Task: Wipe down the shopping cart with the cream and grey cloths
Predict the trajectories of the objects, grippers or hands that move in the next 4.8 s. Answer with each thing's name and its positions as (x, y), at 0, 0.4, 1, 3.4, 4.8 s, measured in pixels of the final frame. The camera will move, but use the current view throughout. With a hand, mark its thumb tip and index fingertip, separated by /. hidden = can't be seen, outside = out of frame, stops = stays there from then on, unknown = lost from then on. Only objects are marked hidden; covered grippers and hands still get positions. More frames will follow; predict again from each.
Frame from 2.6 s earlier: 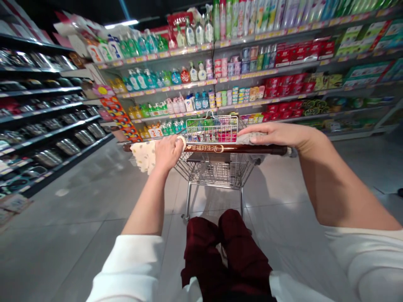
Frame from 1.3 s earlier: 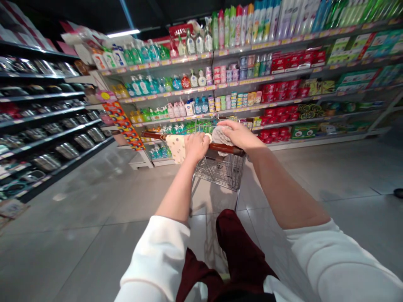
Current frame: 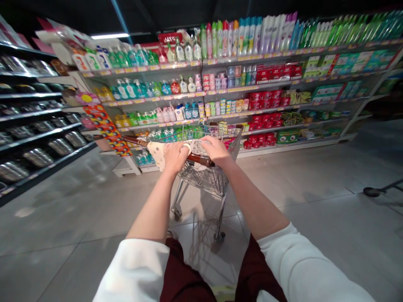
metal shopping cart: (205, 166) (209, 163) (205, 171) (207, 174) (209, 174)
cream spotted cloth: (159, 154) (140, 149) hidden (178, 187) (180, 190)
grey cloth: (197, 148) (172, 155) (224, 153) (250, 179) (249, 179)
left hand: (184, 147)/(187, 152) (155, 149)/(154, 156) unknown
right hand: (202, 143)/(198, 143) (182, 143)/(176, 142) (230, 148)/(227, 147) (238, 166)/(238, 168) (238, 167)/(237, 169)

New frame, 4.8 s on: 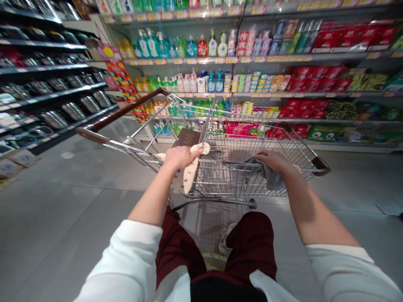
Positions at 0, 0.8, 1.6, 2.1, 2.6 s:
metal shopping cart: (224, 158) (220, 156) (216, 156) (212, 154) (213, 150)
cream spotted cloth: (190, 168) (181, 166) (208, 161) (216, 175) (214, 174)
grey cloth: (268, 173) (260, 173) (258, 174) (260, 175) (250, 174)
left hand: (203, 151)/(188, 158) (197, 147)/(183, 153) (219, 162)/(206, 159) (230, 174)/(225, 168) (227, 175)/(221, 172)
right hand: (258, 157)/(256, 159) (252, 155)/(252, 156) (252, 155)/(251, 156) (251, 156)/(249, 158) (235, 160)/(230, 163)

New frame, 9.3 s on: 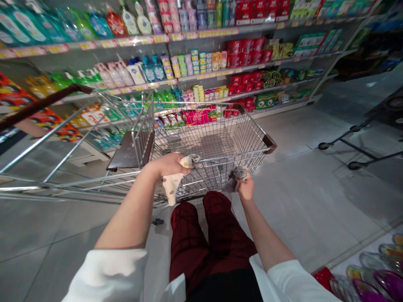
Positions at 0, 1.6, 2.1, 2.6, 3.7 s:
grey cloth: (237, 177) (259, 169) (268, 162) (239, 178) (191, 186)
right hand: (240, 173)/(241, 169) (260, 162)/(262, 159) (261, 158)/(261, 156) (234, 176)/(230, 175) (190, 190)/(187, 191)

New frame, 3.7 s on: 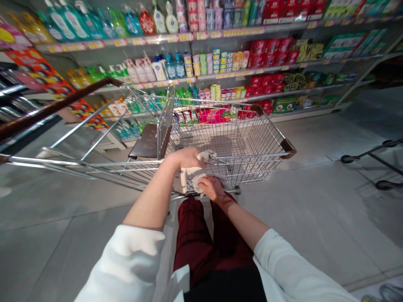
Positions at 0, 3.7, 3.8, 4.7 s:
cream spotted cloth: (190, 172) (167, 193) (150, 190) (59, 190)
grey cloth: (201, 182) (214, 149) stops
left hand: (208, 167)/(199, 167) (147, 190)/(144, 187) (127, 188)/(123, 185) (68, 188)/(48, 189)
right hand: (200, 185)/(197, 186) (215, 138)/(213, 136) (215, 138)/(213, 136) (213, 141)/(212, 136)

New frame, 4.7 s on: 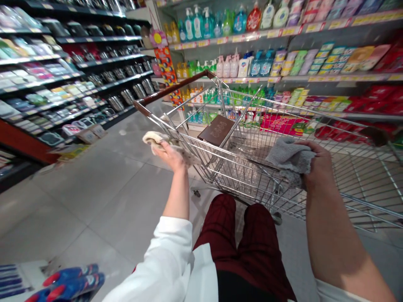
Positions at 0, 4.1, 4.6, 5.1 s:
metal shopping cart: (255, 155) (275, 160) (273, 159) (270, 160)
cream spotted cloth: (161, 143) (258, 168) stops
grey cloth: (289, 159) (326, 176) stops
left hand: (165, 144)/(156, 140) (269, 151)/(257, 145) stops

